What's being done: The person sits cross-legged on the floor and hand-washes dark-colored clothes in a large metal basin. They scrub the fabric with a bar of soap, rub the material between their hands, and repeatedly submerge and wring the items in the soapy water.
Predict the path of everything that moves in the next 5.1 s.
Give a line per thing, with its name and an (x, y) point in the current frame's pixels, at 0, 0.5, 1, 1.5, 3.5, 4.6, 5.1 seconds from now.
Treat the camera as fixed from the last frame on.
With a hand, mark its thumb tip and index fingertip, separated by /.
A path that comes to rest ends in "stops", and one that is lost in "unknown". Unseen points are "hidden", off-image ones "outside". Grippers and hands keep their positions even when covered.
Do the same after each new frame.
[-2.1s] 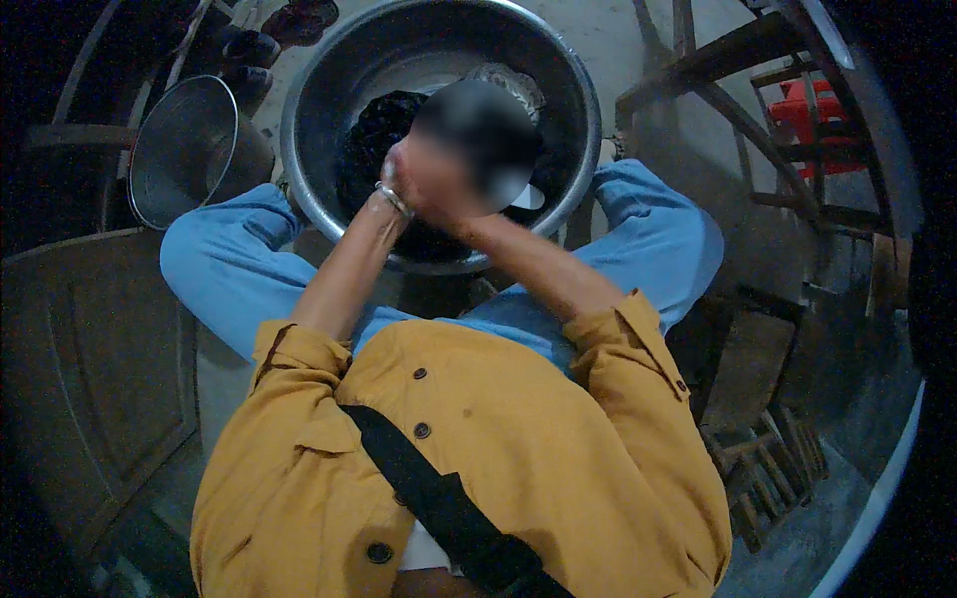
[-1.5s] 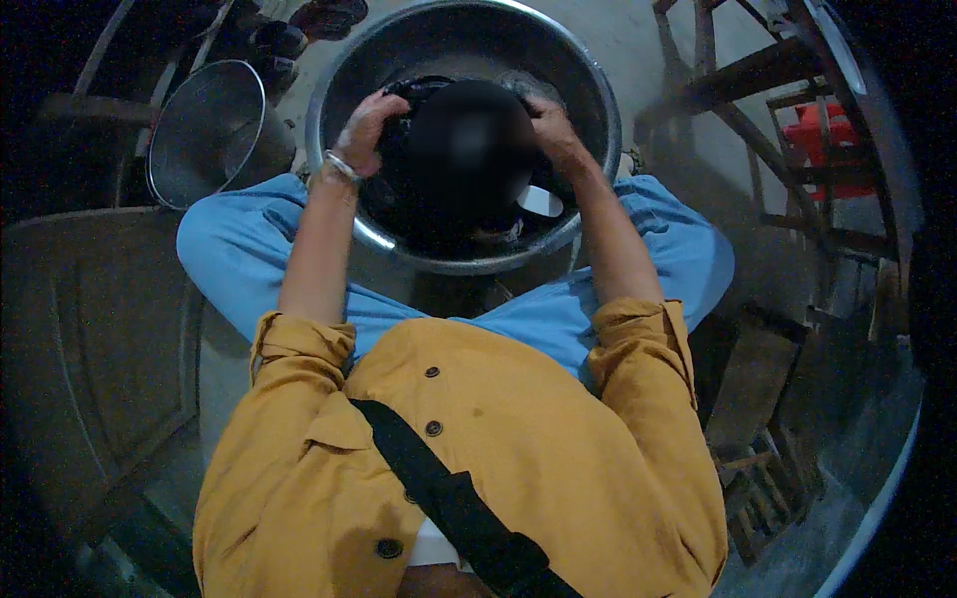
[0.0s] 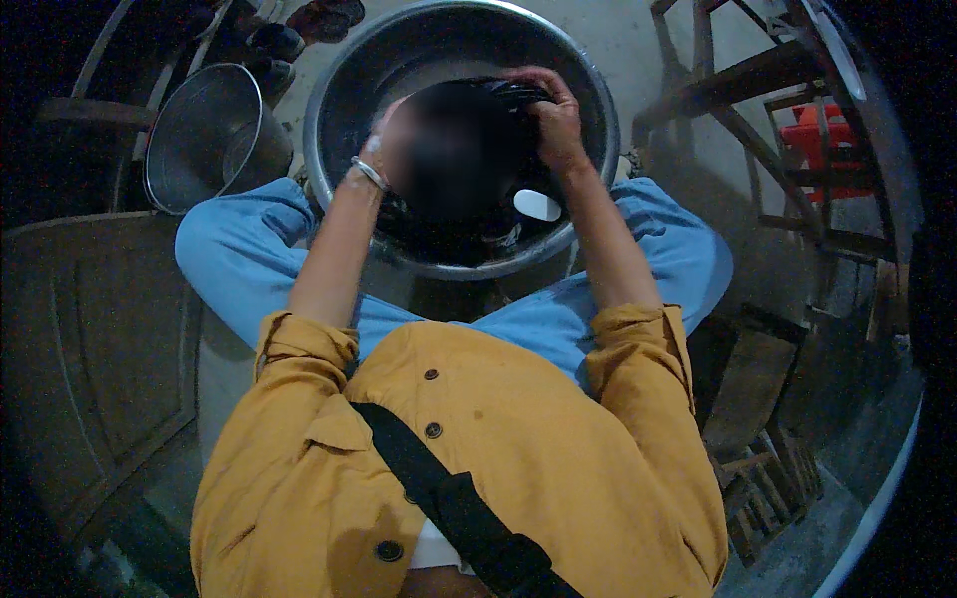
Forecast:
black garment: (471, 142) (456, 160) (453, 189) (478, 153) (444, 181) (454, 176) (443, 192)
left hand: (421, 118)/(428, 105) (452, 143)/(474, 144) (446, 139)/(455, 136) (438, 133)/(451, 122) (454, 158)/(462, 151) (461, 156)/(473, 133) (451, 144)/(469, 143)
right hand: (526, 110)/(512, 87) (422, 156)/(436, 166) (465, 131)/(466, 131) (531, 118)/(517, 96) (446, 143)/(453, 124) (472, 145)/(465, 126) (430, 140)/(457, 141)

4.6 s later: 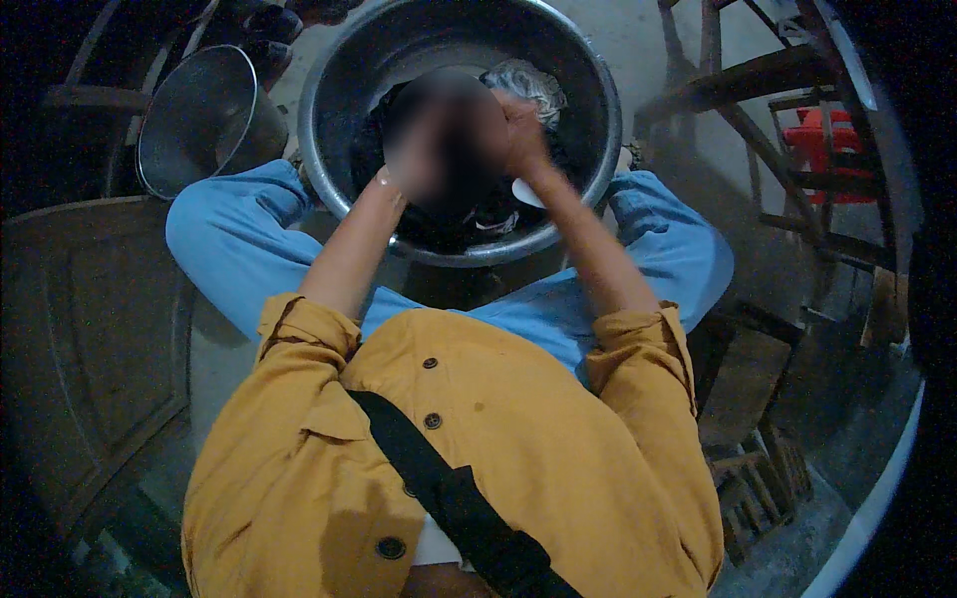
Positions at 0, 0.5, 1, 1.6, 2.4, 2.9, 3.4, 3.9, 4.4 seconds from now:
black garment: (456, 161) (445, 177) (499, 130) (430, 138) (482, 139) (432, 155) (447, 166) (441, 167) (443, 177)
left hand: (463, 142)/(476, 120) (454, 130)/(472, 129) (467, 149)/(474, 125) (444, 130)/(461, 127) (449, 123)/(460, 118) (462, 138)/(471, 131) (466, 141)/(470, 122) (456, 129)/(465, 134) (427, 92)/(448, 121)
right hand: (474, 131)/(468, 112) (434, 126)/(460, 127) (552, 83)/(534, 56) (416, 162)/(434, 141) (508, 97)/(502, 73) (431, 135)/(443, 122) (487, 120)/(482, 101) (444, 121)/(451, 135) (452, 159)/(476, 145)

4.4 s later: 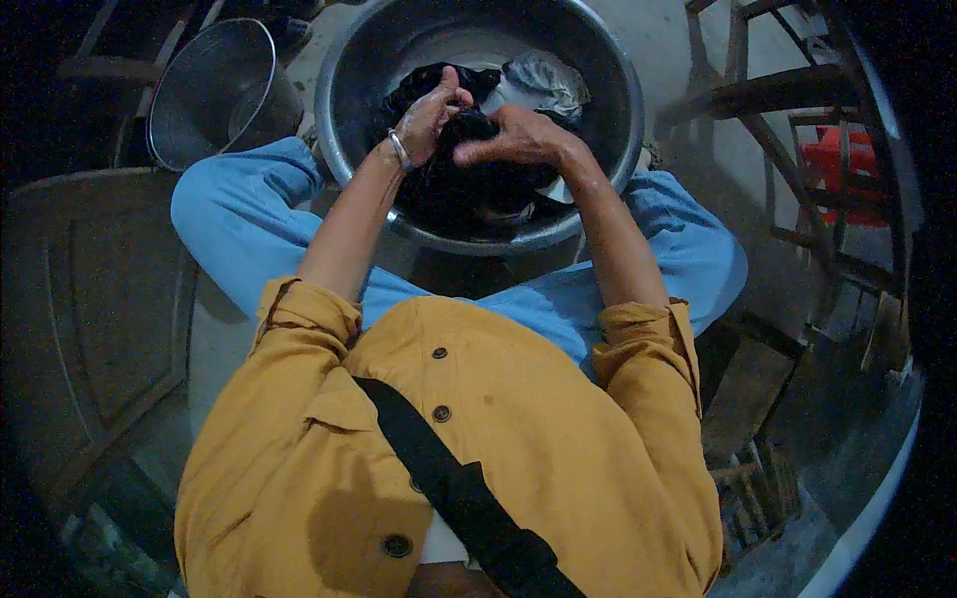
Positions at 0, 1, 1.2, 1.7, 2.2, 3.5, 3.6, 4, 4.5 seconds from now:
black garment: (464, 161) (498, 162) (477, 165) (492, 95) (484, 99) (481, 106) (475, 105) (509, 104) (474, 99)
left hand: (455, 76)/(472, 106) (503, 106)/(517, 101) (482, 110)/(489, 115) (454, 73)/(446, 48) (457, 69)/(476, 63) (422, 42)/(439, 48) (418, 37)/(439, 45) (447, 101)/(460, 70) (431, 63)/(430, 39)
right hand: (474, 144)/(498, 133) (481, 96)/(495, 102) (458, 109)/(471, 106) (553, 55)/(543, 35) (443, 88)/(435, 62) (561, 109)/(558, 73) (538, 116)/(533, 76) (568, 65)/(555, 48) (586, 95)/(579, 65)

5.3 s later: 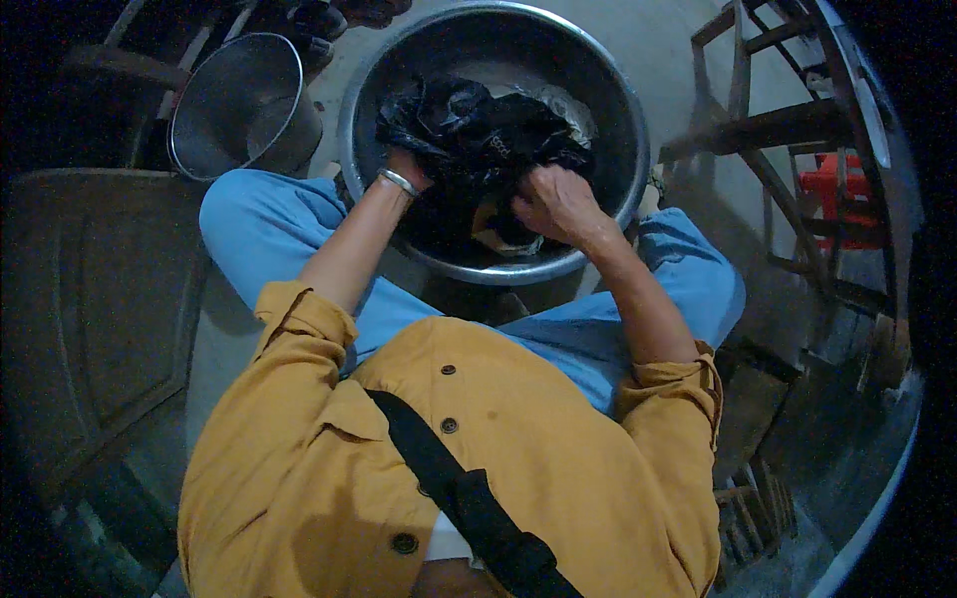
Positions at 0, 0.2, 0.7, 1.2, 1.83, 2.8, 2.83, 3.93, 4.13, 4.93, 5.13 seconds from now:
black garment: (478, 142) (474, 133) (480, 135) (468, 128) (471, 127) (504, 101) (503, 100) (540, 157) (540, 172) (507, 124) (500, 122)
white soap bar: (555, 209) (552, 205) (544, 196) (493, 120) hidden hidden hidden hidden (542, 139) hidden hidden
left hand: (424, 96)/(461, 90) (421, 89)/(460, 82) (443, 99)/(466, 81) (481, 118)/(513, 117) (479, 120)/(500, 112) (512, 91)/(517, 90) (514, 92)/(517, 91) (530, 139)/(543, 148) (531, 138)/(548, 146) unknown
right hand: (524, 205)/(530, 197) (555, 223)/(560, 213) (547, 197)/(554, 198) (490, 129)/(491, 109) (493, 118)/(491, 105) (502, 125)/(509, 114) (501, 130)/(508, 118) (526, 129)/(522, 121) (536, 122)/(528, 118) (537, 151)/(503, 121) (530, 133)/(507, 116)

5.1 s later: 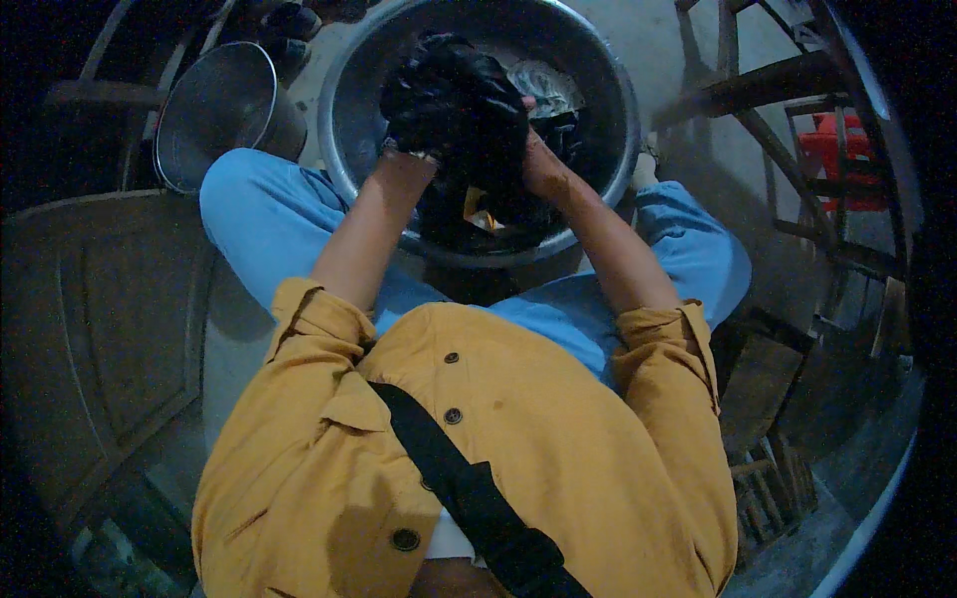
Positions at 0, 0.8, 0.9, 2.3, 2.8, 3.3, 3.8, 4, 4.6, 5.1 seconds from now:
black garment: (456, 117) hidden hidden (457, 110) (471, 100) (499, 110) (514, 133) (515, 130) (485, 125) (512, 126)
right hand: (488, 125)/(465, 108) (464, 181)/(464, 153) (480, 185)/(480, 157) (490, 127)/(473, 98) (519, 115)/(542, 71) (561, 87)/(553, 51) (539, 80)/(543, 67) (566, 89)/(558, 78) (503, 158)/(503, 107) (567, 87)/(556, 79)

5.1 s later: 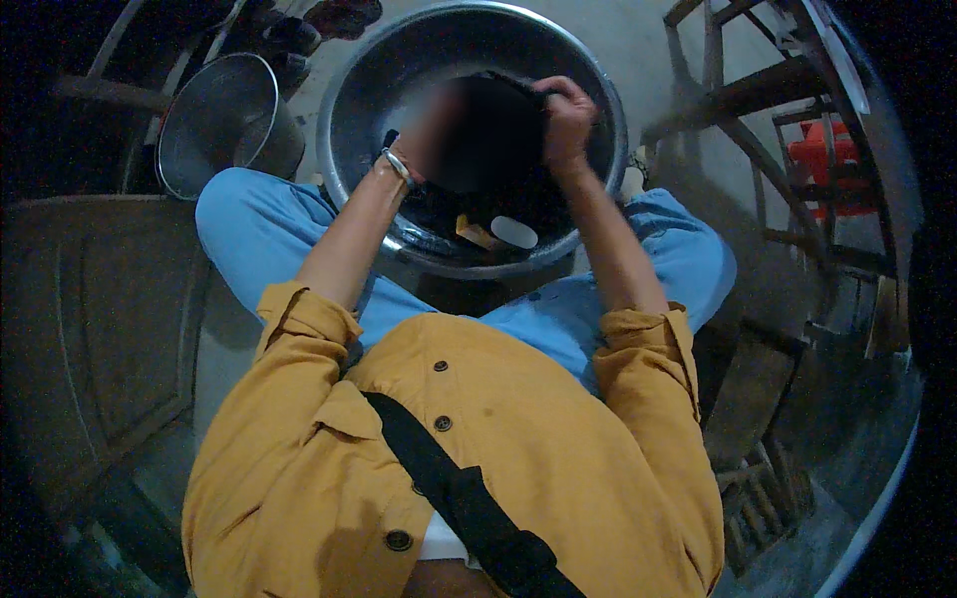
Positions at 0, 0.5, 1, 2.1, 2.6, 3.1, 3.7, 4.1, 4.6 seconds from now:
black garment: (490, 142) (485, 178) (475, 177) (492, 186) (485, 171) (451, 162) (471, 195) (461, 207) (496, 206)
left hand: (444, 117)/(462, 106) (489, 130)/(498, 115) (472, 131)/(471, 109) (476, 145)/(495, 143) (476, 130)/(489, 116) (425, 155)/(430, 117) (441, 125)/(466, 132) (446, 144)/(452, 136) (486, 145)/(486, 125)
right hand: (545, 100)/(534, 92) (484, 115)/(485, 103) (481, 135)/(476, 104) (469, 116)/(478, 109) (495, 95)/(499, 91) (498, 169)/(487, 138) (447, 138)/(458, 137) (454, 131)/(457, 139) (499, 128)/(502, 129)

